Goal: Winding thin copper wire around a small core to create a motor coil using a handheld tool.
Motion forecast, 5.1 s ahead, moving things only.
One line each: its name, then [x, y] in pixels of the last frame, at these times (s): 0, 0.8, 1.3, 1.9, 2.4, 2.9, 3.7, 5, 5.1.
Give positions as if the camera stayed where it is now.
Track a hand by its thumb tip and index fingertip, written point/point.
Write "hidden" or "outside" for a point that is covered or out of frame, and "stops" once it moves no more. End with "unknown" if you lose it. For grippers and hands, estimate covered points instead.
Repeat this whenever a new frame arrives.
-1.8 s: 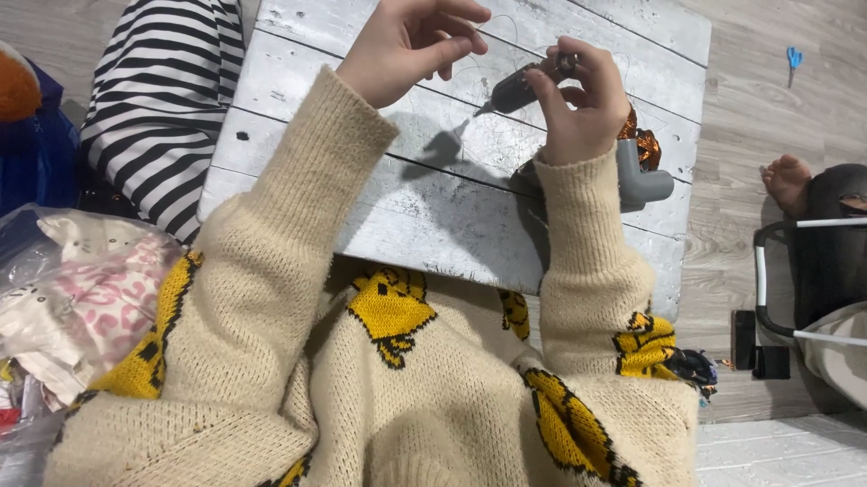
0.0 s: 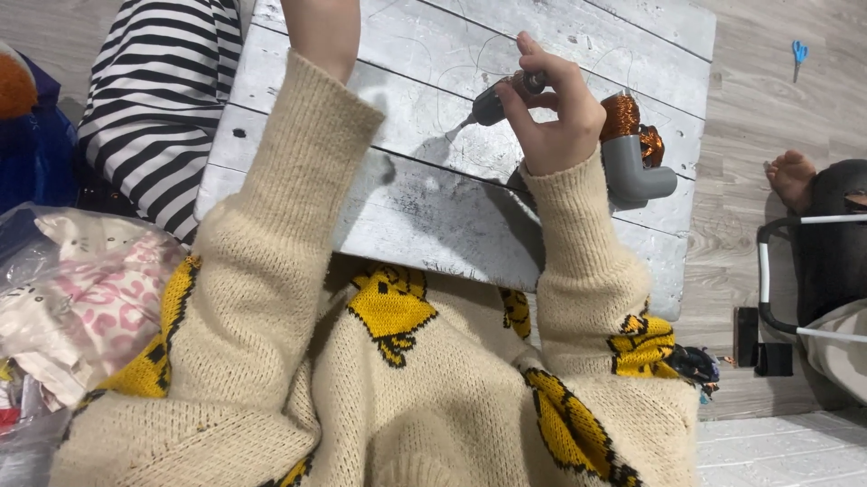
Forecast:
dark motor armature with copper winding: [504, 97] [503, 91] [500, 78] [491, 61] [491, 64] [497, 84] [502, 65] [515, 75] [515, 67]
left hand: outside [485, 130]/[494, 76] [485, 107]/[483, 76] [486, 91]/[470, 63] [484, 93]/[470, 63] [483, 106]/[484, 78] [492, 99]/[486, 68] [496, 102]/[493, 74] [497, 94]/[492, 65]
right hand: [502, 88]/[529, 64] [496, 93]/[539, 47] [544, 65]/[542, 54] [548, 71]/[543, 75] [516, 85]/[522, 90] [544, 61]/[543, 62] [521, 144]/[507, 132] [510, 22]/[495, 5] [506, 27]/[494, 17]

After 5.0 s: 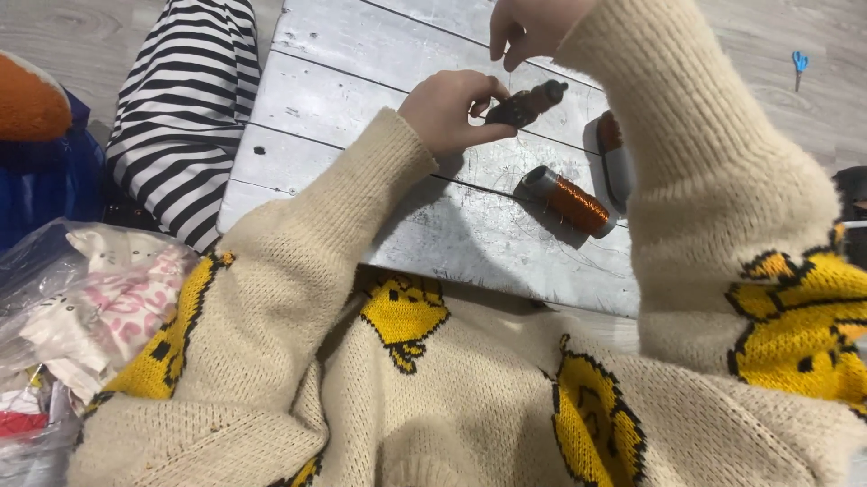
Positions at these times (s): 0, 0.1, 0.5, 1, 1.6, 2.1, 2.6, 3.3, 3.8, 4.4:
dark motor armature with copper winding: [523, 107] [522, 100] [510, 89] [511, 97] [507, 97] [503, 94] [507, 95] [510, 103] stops
left hand: [507, 132]/[502, 107] [507, 125]/[501, 99] [504, 112]/[495, 96] [505, 123]/[506, 89] [502, 125]/[497, 88] [498, 120]/[500, 86] [498, 121]/[503, 91] [497, 127]/[510, 95] [486, 122]/[502, 93] [478, 106]/[478, 105]
right hand: [515, 61]/[502, 47] [512, 65]/[501, 57] [522, 84]/[512, 81] [531, 117]/[531, 114] [518, 129]/[520, 128] [511, 129]/[512, 122] [511, 131]/[515, 129] [505, 130]/[526, 98] [503, 123]/[518, 92] [504, 123]/[522, 90]

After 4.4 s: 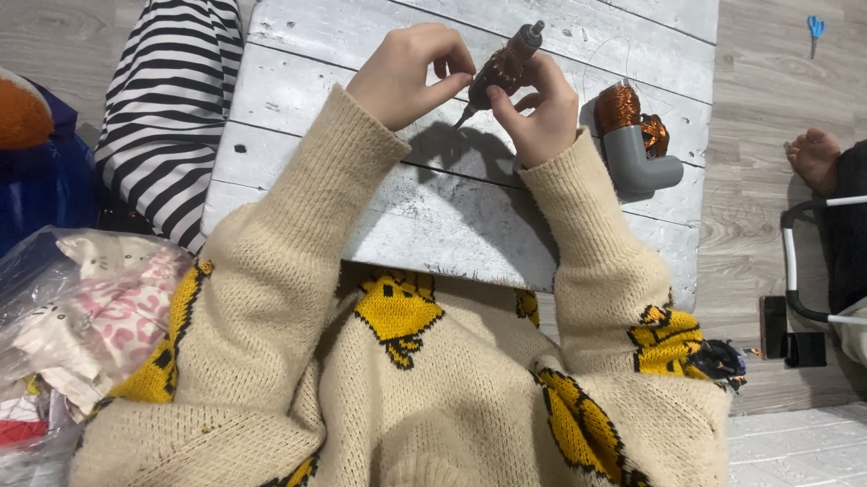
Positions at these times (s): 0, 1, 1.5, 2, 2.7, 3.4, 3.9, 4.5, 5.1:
dark motor armature with copper winding: [501, 72] [507, 67] [506, 65] [504, 67] [498, 77] [499, 88] [486, 95] [507, 73] [508, 71]
left hand: [463, 74]/[463, 73] [475, 102]/[466, 111] [483, 96]/[478, 94] [471, 87]/[471, 91] [467, 77]/[465, 74] [472, 92]/[473, 88] [468, 79]/[466, 76] [465, 63]/[466, 59] [491, 101]/[491, 97]
right hand: [492, 93]/[510, 54] [489, 92]/[512, 63] [488, 100]/[508, 47] [497, 98]/[524, 63] [491, 108]/[510, 56] [466, 113]/[509, 70] [471, 120]/[481, 70] [491, 100]/[508, 49] [491, 99]/[505, 58]

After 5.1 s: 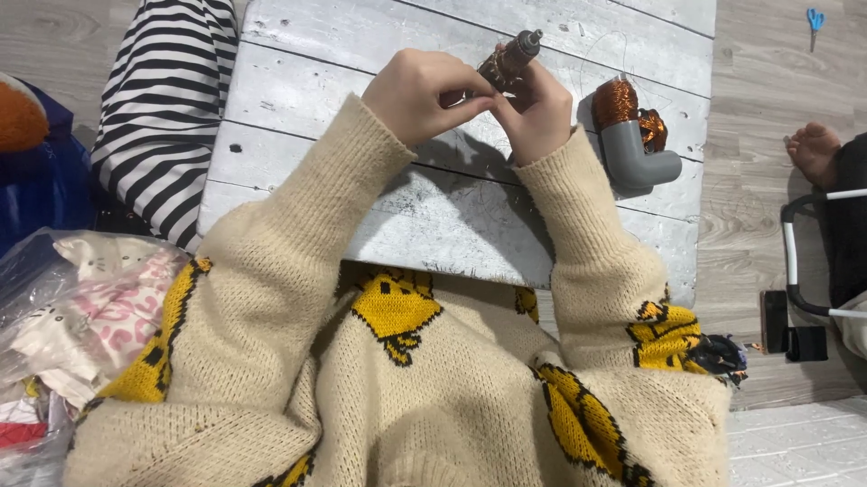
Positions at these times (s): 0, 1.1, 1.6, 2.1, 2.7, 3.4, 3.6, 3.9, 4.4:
left hand: [487, 98]/[487, 94] [452, 77]/[451, 72] [446, 54]/[441, 52] [461, 79]/[452, 76] [455, 77]/[445, 75] [455, 83]/[464, 84] [454, 83]/[469, 88] [450, 89]/[473, 78] [446, 96]/[481, 74]
right hand: [487, 96]/[500, 55] [497, 94]/[507, 40] [491, 98]/[502, 46] [483, 99]/[503, 52] [481, 101]/[507, 55] [475, 100]/[520, 66] [483, 98]/[521, 64] [489, 96]/[515, 55] [491, 97]/[510, 56]

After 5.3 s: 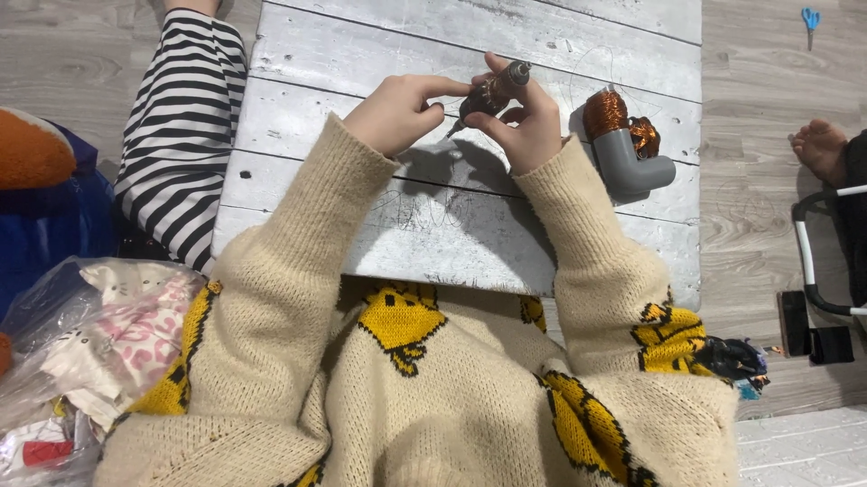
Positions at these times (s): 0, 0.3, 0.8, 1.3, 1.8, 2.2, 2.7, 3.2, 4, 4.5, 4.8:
dark motor armature with copper winding: [490, 93] [492, 91] [493, 80] [482, 91] [478, 87] [469, 82] [472, 92] [467, 88] [471, 91] stops
left hand: [428, 112]/[465, 91] [432, 108]/[463, 87] [468, 136]/[472, 79] [454, 125]/[469, 84] [451, 118]/[463, 83] [460, 115]/[457, 82] [454, 115]/[467, 80] [448, 113]/[465, 81] [445, 99]/[444, 87] [444, 96]/[447, 83] [442, 99]/[441, 88]
right hand: [468, 124]/[490, 58] [467, 122]/[491, 58] [473, 94]/[497, 49] [504, 101]/[494, 72] [487, 111]/[488, 87] [482, 109]/[484, 80] [479, 117]/[494, 87] [494, 110]/[480, 76] [468, 120]/[478, 71] [467, 123]/[478, 61] [468, 121]/[481, 69]

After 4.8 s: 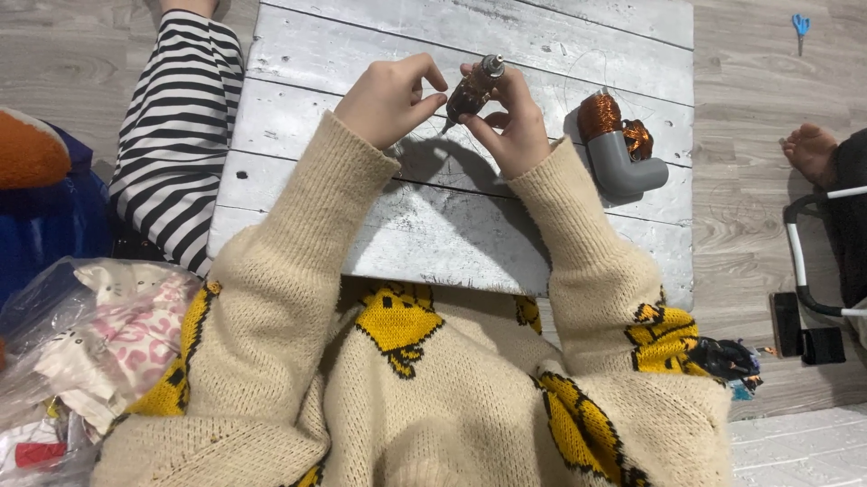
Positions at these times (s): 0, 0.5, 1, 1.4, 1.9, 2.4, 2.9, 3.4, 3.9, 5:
left hand: [437, 98]/[435, 87] [444, 104]/[446, 89] [447, 106]/[438, 100] [450, 107]/[441, 105] [446, 100]/[437, 98] [444, 102]/[437, 97] [446, 110]/[442, 106] [452, 105]/[445, 98] [439, 98]/[438, 97] [447, 100]/[439, 84]
right hand: [463, 120]/[476, 68] [463, 116]/[491, 70] [460, 119]/[493, 71] [462, 122]/[487, 72] [475, 117]/[482, 63] [470, 119]/[492, 73] [464, 117]/[494, 72] [458, 125]/[486, 74] [472, 116]/[492, 59] [468, 116]/[482, 71]

